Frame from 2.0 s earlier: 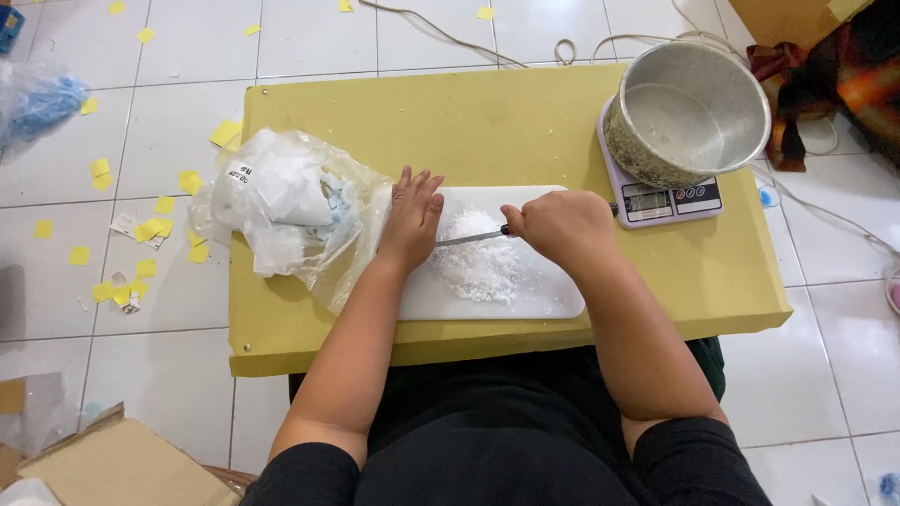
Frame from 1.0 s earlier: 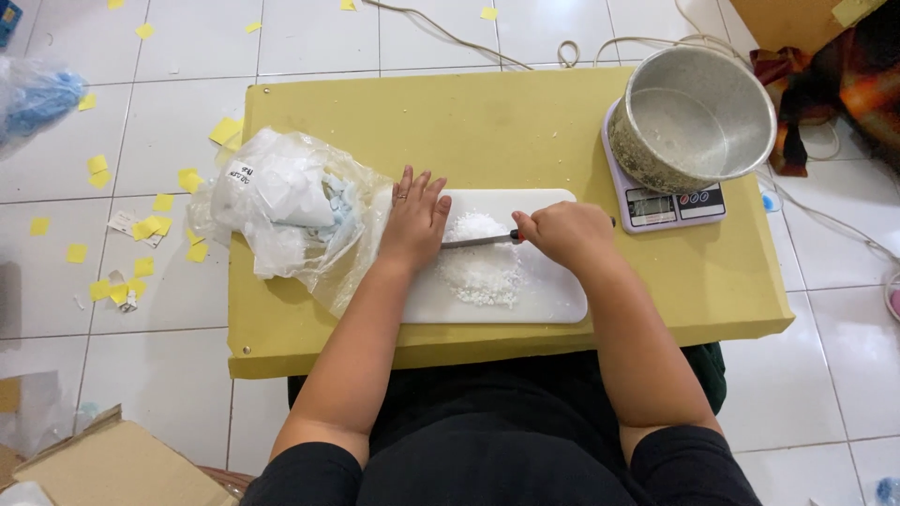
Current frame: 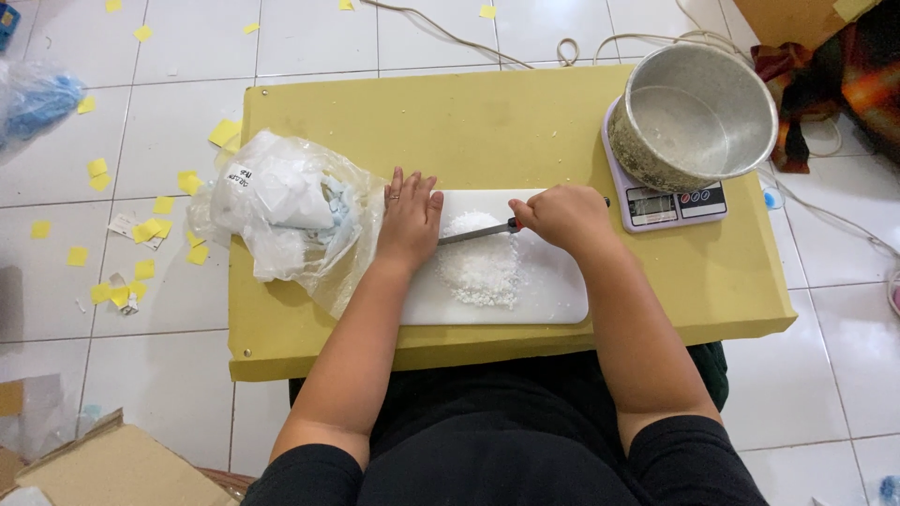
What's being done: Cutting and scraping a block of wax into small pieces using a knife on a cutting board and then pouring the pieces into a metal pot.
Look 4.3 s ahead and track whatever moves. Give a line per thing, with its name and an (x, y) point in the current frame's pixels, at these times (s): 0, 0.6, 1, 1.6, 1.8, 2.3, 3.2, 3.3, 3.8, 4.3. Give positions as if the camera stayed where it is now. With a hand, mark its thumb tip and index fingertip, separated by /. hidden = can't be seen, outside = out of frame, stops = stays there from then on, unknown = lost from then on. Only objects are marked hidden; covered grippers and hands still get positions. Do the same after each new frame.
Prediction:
knife with red and black handle: (503, 228) (502, 220) (497, 214) (491, 206) (492, 210) (490, 203) (560, 218) (561, 229) (532, 263) (570, 240)
left hand: (442, 193)/(435, 181) (443, 192)/(432, 184) (437, 191)/(431, 183) (430, 188)/(427, 182) (431, 186)/(426, 182) (430, 185)/(426, 183) (467, 230)/(454, 205) (480, 235)/(468, 208) (475, 250)/(497, 235) (461, 257)/(455, 228)
right hand: (515, 205)/(534, 225) (513, 198)/(530, 218) (510, 191)/(532, 207) (504, 180)/(523, 197) (503, 187)/(521, 202) (498, 178)/(517, 193) (588, 239)/(589, 226) (590, 247)/(589, 239) (565, 288)/(565, 266) (595, 267)/(602, 255)

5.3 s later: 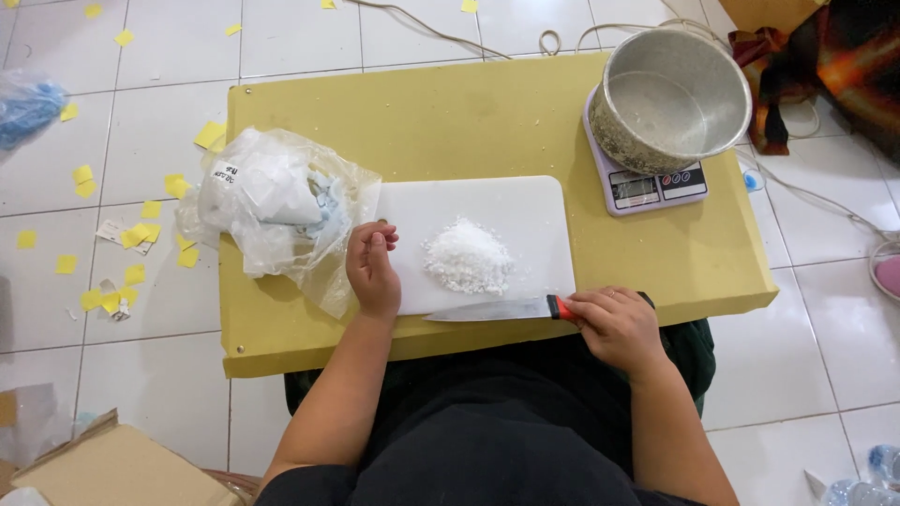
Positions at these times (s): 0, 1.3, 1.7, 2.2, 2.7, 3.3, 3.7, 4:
knife with red and black handle: (532, 308) (514, 279) (488, 272) (482, 275) (504, 288) stops
left hand: (375, 236)/(391, 232) (460, 235)/(464, 215) (439, 235)/(449, 205) (411, 241)/(424, 220) (430, 224)/(420, 195) (462, 232)/(444, 203) (449, 231)/(438, 207) (455, 230)/(441, 205)
right hand: (567, 312)/(569, 308) (529, 328)/(534, 292) (500, 321)/(503, 283) (497, 325)/(501, 285) (532, 301)/(536, 288) (519, 263)/(547, 283) (514, 270)/(549, 287) (516, 271)/(543, 289)

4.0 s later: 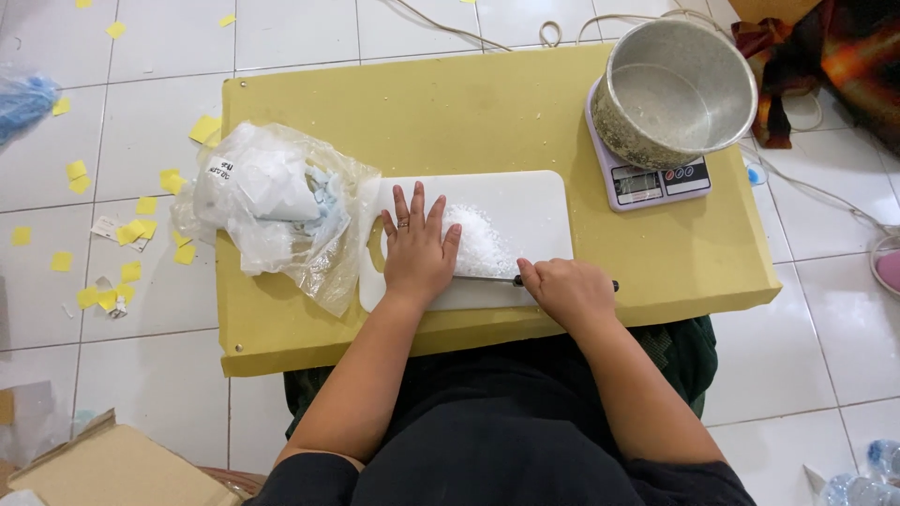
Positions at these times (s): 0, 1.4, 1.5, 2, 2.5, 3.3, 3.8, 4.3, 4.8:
knife with red and black handle: (506, 280) (502, 267) (500, 267) (499, 263) (497, 258) (494, 254) stops
left hand: (458, 226)/(444, 200) (448, 224)/(434, 201) (443, 222)/(431, 201) (447, 222)/(433, 202) (448, 221)/(431, 202) (446, 223)/(430, 205) (445, 209)/(430, 193) stops
right hand: (520, 268)/(547, 287) (512, 250)/(545, 270) (509, 251)/(543, 268) (510, 245)/(538, 265) (508, 239)/(531, 260) (504, 235)/(528, 254) (508, 226)/(538, 251) (504, 228)/(537, 252) (507, 228)/(529, 249)

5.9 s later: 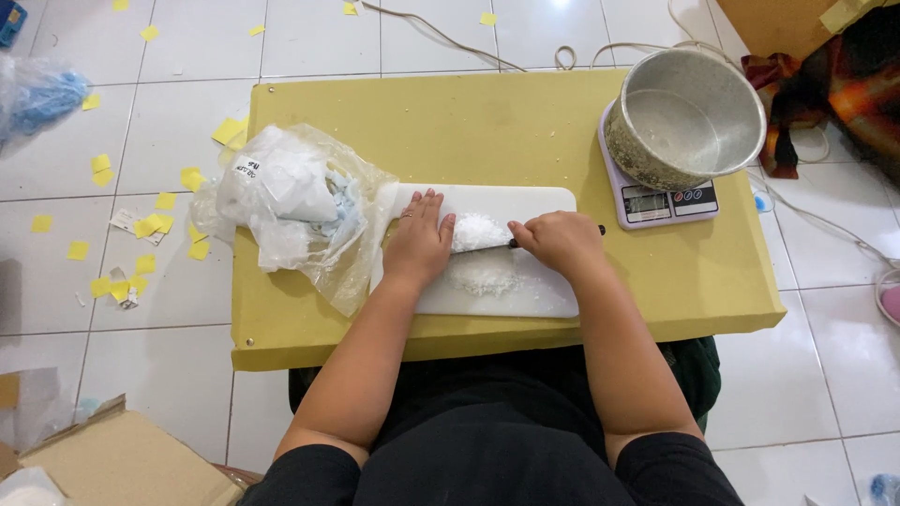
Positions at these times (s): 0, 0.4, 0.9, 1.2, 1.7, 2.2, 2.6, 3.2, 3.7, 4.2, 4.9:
knife with red and black handle: (501, 246) (499, 238) (498, 244) (498, 246) (499, 243) (503, 236) (503, 240) (505, 238) (507, 230) (504, 224) (503, 215)
left hand: (452, 216)/(440, 200) (445, 214)/(439, 198) (447, 214)/(438, 198) (447, 214)/(439, 199) (449, 213)/(440, 200) (456, 206)/(449, 190) (454, 204)/(449, 189) (455, 204)/(450, 191) (458, 194)/(451, 183) (452, 194)/(450, 182) (450, 190)/(446, 180)
right hand: (512, 223)/(533, 246) (507, 216)/(532, 237) (513, 225)/(526, 243) (513, 226)/(526, 244) (510, 218)/(539, 247) (514, 211)/(541, 242) (512, 216)/(542, 245) (513, 216)/(539, 245) (514, 204)/(541, 236) (510, 197)/(544, 227) (510, 189)/(535, 215)

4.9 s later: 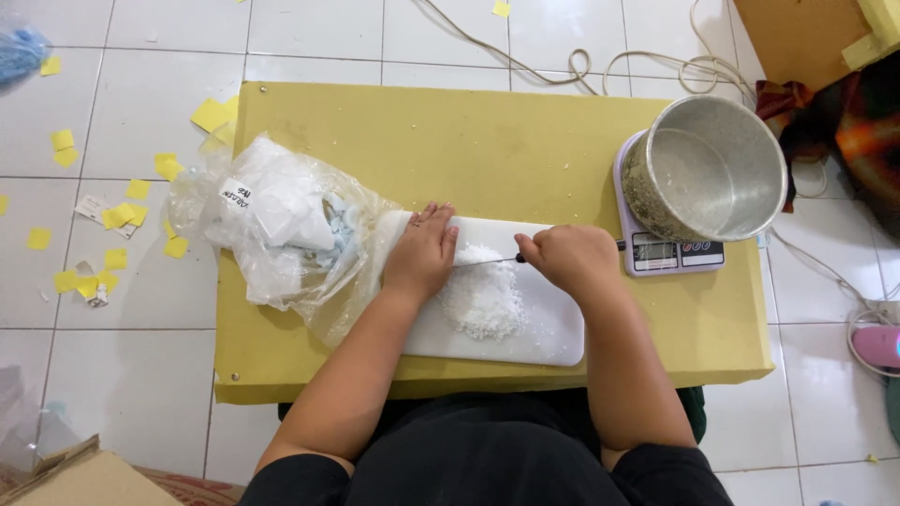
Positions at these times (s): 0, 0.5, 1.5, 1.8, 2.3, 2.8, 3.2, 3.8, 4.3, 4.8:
knife with red and black handle: (509, 260) (505, 250) (505, 248) (528, 247) (556, 268) (548, 297) (550, 310) (542, 316) (512, 276) (522, 277)
left hand: (455, 228)/(451, 211) (450, 224)/(447, 211) (450, 222)/(447, 207) (433, 254)/(442, 233) (500, 283)/(494, 249) (459, 295)/(492, 280) (475, 301)/(474, 268) (438, 285)/(452, 276) (488, 293)/(489, 293) (637, 297)/(630, 250)
right hand: (521, 239)/(543, 262) (518, 231)/(543, 253) (514, 229)/(536, 250) (562, 236)/(563, 269) (579, 285)/(578, 299) (573, 323)/(576, 315) (574, 352)/(569, 341) (562, 356)/(562, 338) (525, 328)/(535, 293) (668, 254)/(741, 237)

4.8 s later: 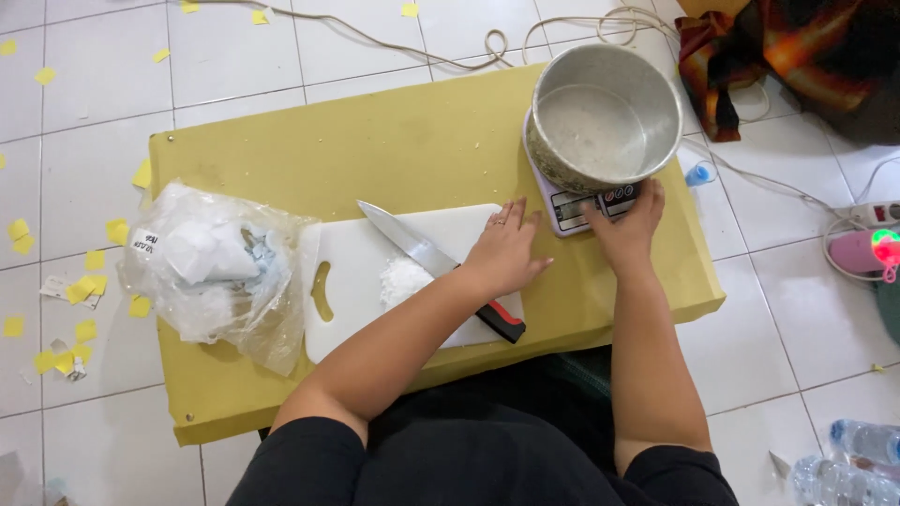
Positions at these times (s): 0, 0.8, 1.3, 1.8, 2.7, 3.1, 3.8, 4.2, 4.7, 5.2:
knife with red and black handle: (440, 267) (440, 267) (440, 267) (442, 260) (469, 228) (466, 241) (495, 306) stops
white plastic cutting board: (411, 281) (411, 281) (411, 281) (413, 283) (400, 301) (325, 293) (448, 195) (473, 184) (475, 179) (484, 177)
pile of chopped white wax: (408, 284) (408, 284) (408, 284) (408, 284) (408, 307) (335, 296) (486, 194) (507, 176) (522, 166) (545, 185)
metal pot: (605, 118) (580, 193) (601, 199) stops
lilac digital kitchen scale: (588, 188) (570, 271) stops
left hand: (551, 259)/(537, 216) (571, 320)/(535, 275) (398, 312)/(399, 307) (330, 309)/(306, 288) (293, 309)/(291, 291) (193, 333)/(190, 308) (338, 218)/(330, 196) (395, 198)/(381, 174) (411, 199)/(395, 173) (425, 200)/(407, 169)
right hand: (582, 210)/(646, 176) (556, 276)/(618, 234) (489, 335)/(499, 309) (482, 313)/(483, 287) (514, 287)/(512, 264) (488, 294)/(485, 274) (492, 263)/(546, 190) (489, 223)/(498, 166) (548, 180)/(546, 178) (596, 177)/(589, 176)

